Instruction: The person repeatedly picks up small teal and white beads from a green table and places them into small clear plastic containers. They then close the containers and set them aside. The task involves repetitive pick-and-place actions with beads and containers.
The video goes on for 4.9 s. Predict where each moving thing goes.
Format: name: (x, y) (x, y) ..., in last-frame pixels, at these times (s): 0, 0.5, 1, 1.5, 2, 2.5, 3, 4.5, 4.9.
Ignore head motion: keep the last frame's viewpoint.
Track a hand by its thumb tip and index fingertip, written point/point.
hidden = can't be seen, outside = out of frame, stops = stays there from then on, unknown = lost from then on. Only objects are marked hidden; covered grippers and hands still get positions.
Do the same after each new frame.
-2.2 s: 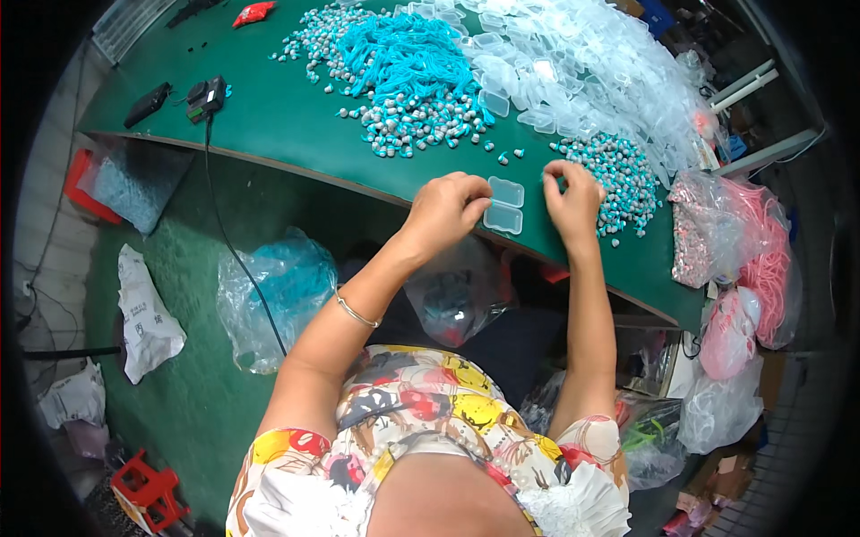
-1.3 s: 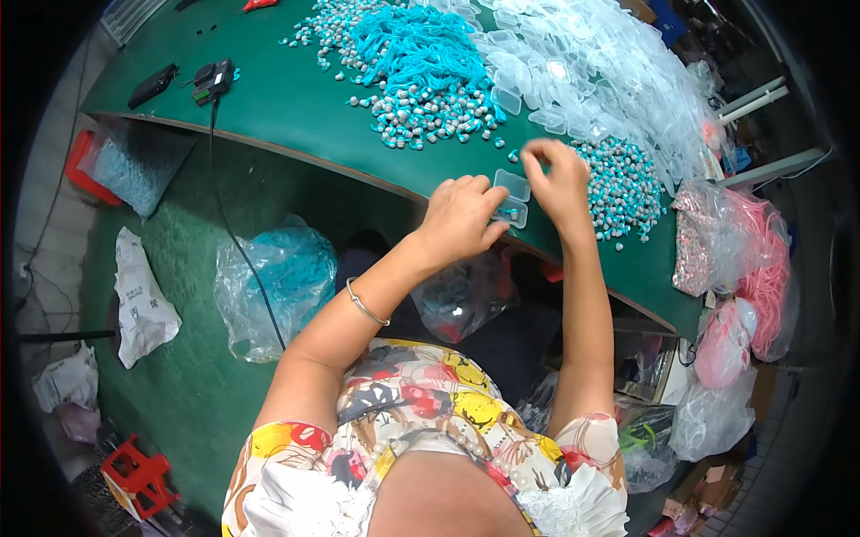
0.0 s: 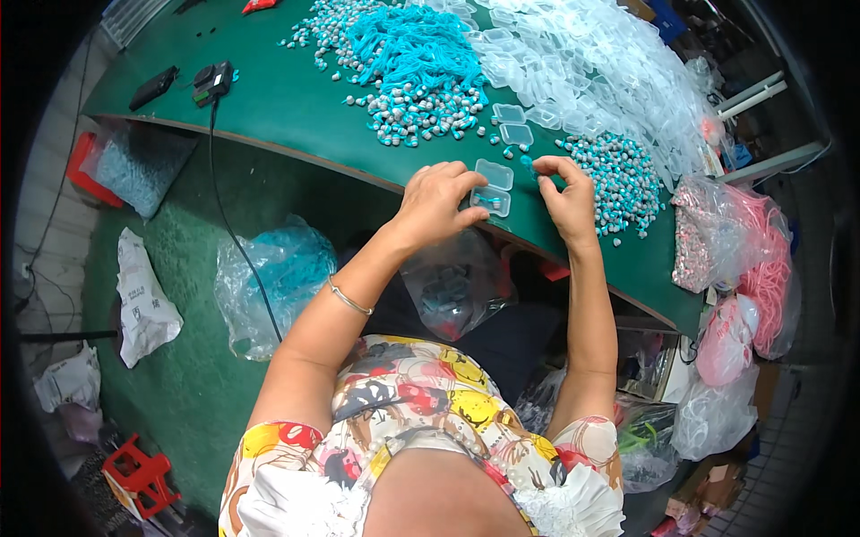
clear plastic hinged container: (512, 125) (512, 125) (512, 125) (512, 125) (512, 125) (512, 125) (512, 125) (536, 125) (524, 212)
small teal cord bundle: (527, 162) (487, 193) (484, 196) (490, 197) (491, 201) (490, 201) (487, 201) hidden hidden
left hand: (481, 214)/(483, 184) (482, 214)/(481, 181) (482, 214)/(480, 184) (484, 213)/(476, 178) (481, 216)/(477, 191) (465, 227)/(478, 193) (462, 218)/(472, 182) (494, 169)/(493, 158) (503, 157)/(501, 152)
right hand: (544, 175)/(539, 162) (511, 200)/(501, 192) (509, 198)/(501, 187) (507, 185)/(516, 170) (508, 198)/(510, 188) (502, 212)/(506, 197) (494, 222)/(503, 205) (538, 139)/(542, 122) (519, 233)/(522, 222)

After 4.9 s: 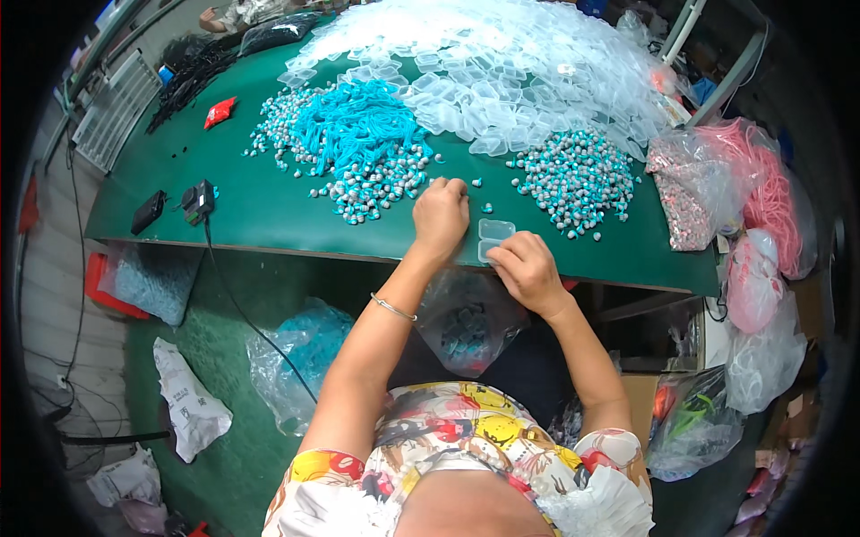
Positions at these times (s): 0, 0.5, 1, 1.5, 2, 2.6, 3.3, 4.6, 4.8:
clear plastic hinged container: (496, 242) (494, 233) (494, 233) (466, 228) (456, 220) (454, 219) (453, 220) (459, 225) (460, 224)
teal and white bead: hidden hidden (512, 233) (474, 239) hidden hidden hidden (464, 240) (466, 239)
left hand: (465, 197)/(461, 192) (451, 211)/(451, 205) (462, 213)/(456, 200) (436, 221)/(436, 215) (447, 236)/(449, 231) (449, 233)/(448, 226) (446, 229)/(443, 222) (456, 250)/(448, 233) (456, 248)/(447, 231)
right hand: (496, 262)/(493, 252) (524, 188)/(524, 187) (518, 240)/(520, 234) (481, 241)/(482, 237) (466, 235)/(465, 231) (462, 229)/(462, 226) (466, 228)/(465, 223) (440, 145)/(435, 140) (451, 139)/(444, 133)

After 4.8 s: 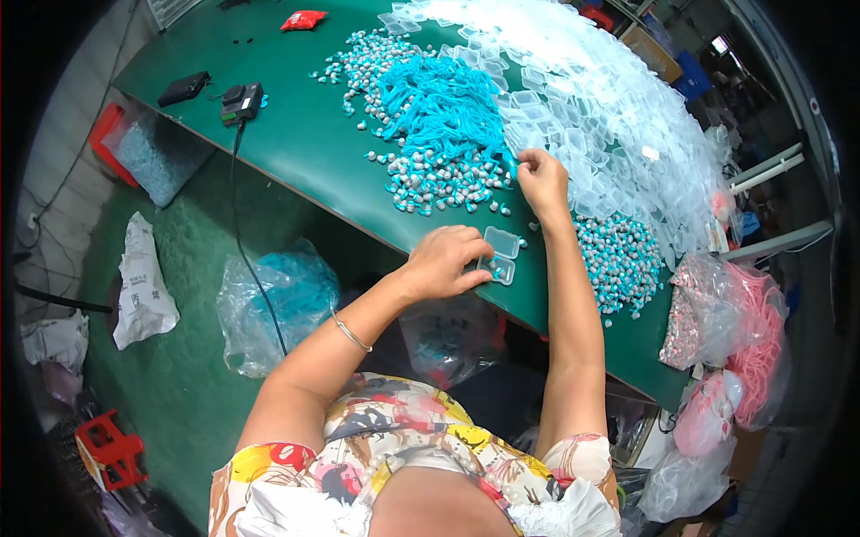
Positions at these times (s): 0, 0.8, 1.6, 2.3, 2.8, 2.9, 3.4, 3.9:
clear plastic hinged container: (499, 256) (496, 253) (502, 259) (497, 265) (496, 275) (499, 279) hidden hidden
clear plastic hinged container: (556, 192) (556, 192) (556, 192) (556, 192) (556, 192) (556, 192) (533, 262) (513, 277)
small teal cord bundle: (512, 164) (494, 263) (499, 268) (497, 267) (496, 277) (499, 281) hidden hidden
left hand: (485, 278)/(485, 258) (484, 277)/(491, 248) (489, 279)/(498, 234) (488, 272)/(488, 254) (487, 284)/(485, 266) (490, 287)/(490, 266) (462, 355)/(468, 343) (494, 329)/(497, 321)
right hand: (523, 166)/(520, 157) (509, 265)/(504, 256) (516, 251)/(524, 242) (498, 275)/(504, 256) (548, 212)/(555, 197) (558, 204)/(561, 189) (554, 255)/(553, 244) (575, 264)/(577, 257)

